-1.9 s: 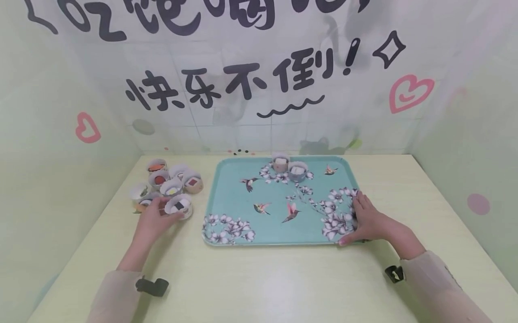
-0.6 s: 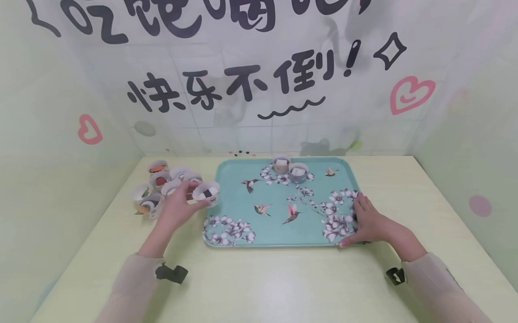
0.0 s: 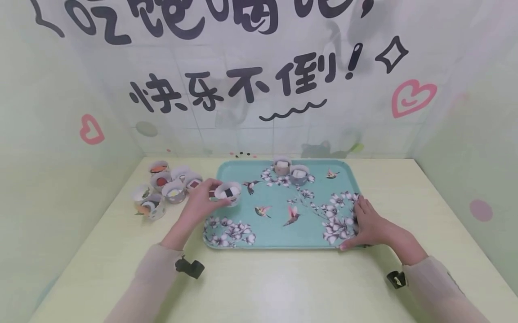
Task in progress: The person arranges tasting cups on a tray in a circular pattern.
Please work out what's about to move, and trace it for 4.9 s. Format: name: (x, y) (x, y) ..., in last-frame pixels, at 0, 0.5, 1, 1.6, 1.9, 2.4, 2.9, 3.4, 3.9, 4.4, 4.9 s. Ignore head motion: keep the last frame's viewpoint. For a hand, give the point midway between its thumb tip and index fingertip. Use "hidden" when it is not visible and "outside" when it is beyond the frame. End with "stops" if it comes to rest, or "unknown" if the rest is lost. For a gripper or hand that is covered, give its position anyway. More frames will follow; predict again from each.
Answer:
paper cup with black-banded white sushi: (228, 194) (252, 188) (274, 186) (292, 184) (297, 184) (301, 185) stops
left hand: (219, 192) (244, 187) (266, 184) (284, 183) (287, 183) (291, 184) (293, 183) (293, 183) (292, 180) (286, 177) (278, 175)

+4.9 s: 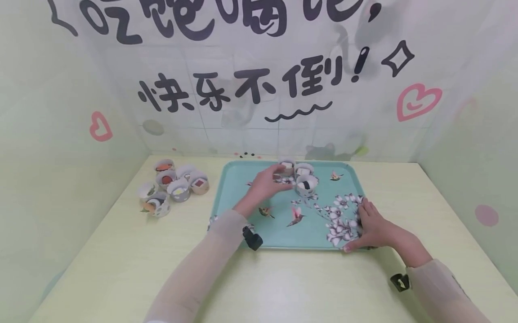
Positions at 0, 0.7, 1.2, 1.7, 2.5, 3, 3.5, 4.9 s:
left hand: (282, 175) (256, 175) (238, 184) (214, 190) (158, 187) (134, 194) (141, 204) (153, 200)

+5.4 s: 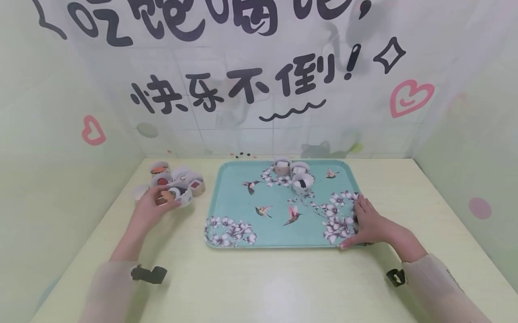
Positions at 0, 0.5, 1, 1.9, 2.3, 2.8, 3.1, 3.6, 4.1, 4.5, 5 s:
paper cup with orange shrimp sushi roll: (177, 195) (202, 191) (225, 192) (263, 192) (277, 193) (288, 195) (294, 196) (299, 196) stops
left hand: (170, 193) (194, 190) (217, 190) (255, 191) (269, 191) (280, 192) (286, 194) (288, 195) (289, 195) (283, 194) (260, 189)

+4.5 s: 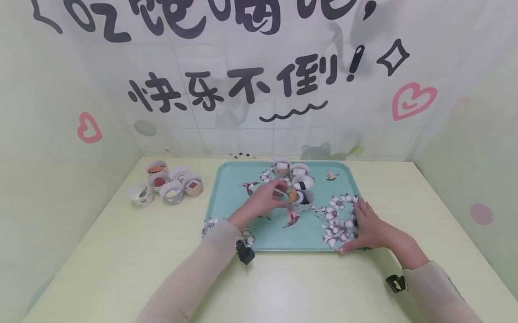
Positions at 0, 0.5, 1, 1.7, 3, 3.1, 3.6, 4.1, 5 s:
left hand: (282, 196) (259, 191) (230, 187) (191, 185) (162, 188) stops

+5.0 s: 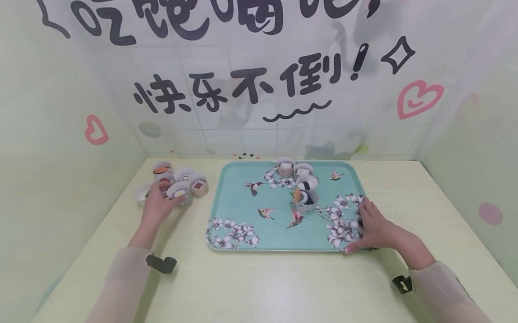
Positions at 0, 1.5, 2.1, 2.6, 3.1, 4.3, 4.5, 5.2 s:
paper cup with yellow-topped sushi: (180, 193) (217, 194) (239, 199) (260, 203) (280, 209) (292, 215) stops
left hand: (170, 189) (208, 192) (233, 197) (255, 201) (273, 207) (283, 211) (279, 210) (266, 206)

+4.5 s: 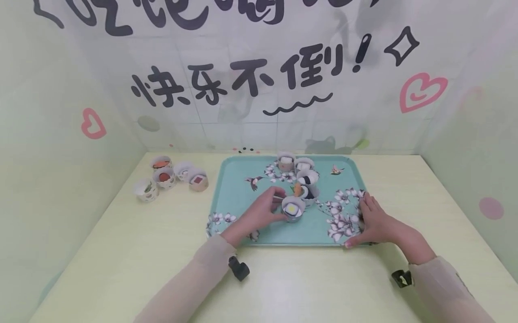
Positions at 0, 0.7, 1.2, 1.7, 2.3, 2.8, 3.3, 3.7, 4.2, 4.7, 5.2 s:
left hand: (280, 204) (266, 200) (250, 196) (227, 184) (192, 172) (159, 170) (138, 171) (137, 176) (135, 183) (136, 188) (135, 188)

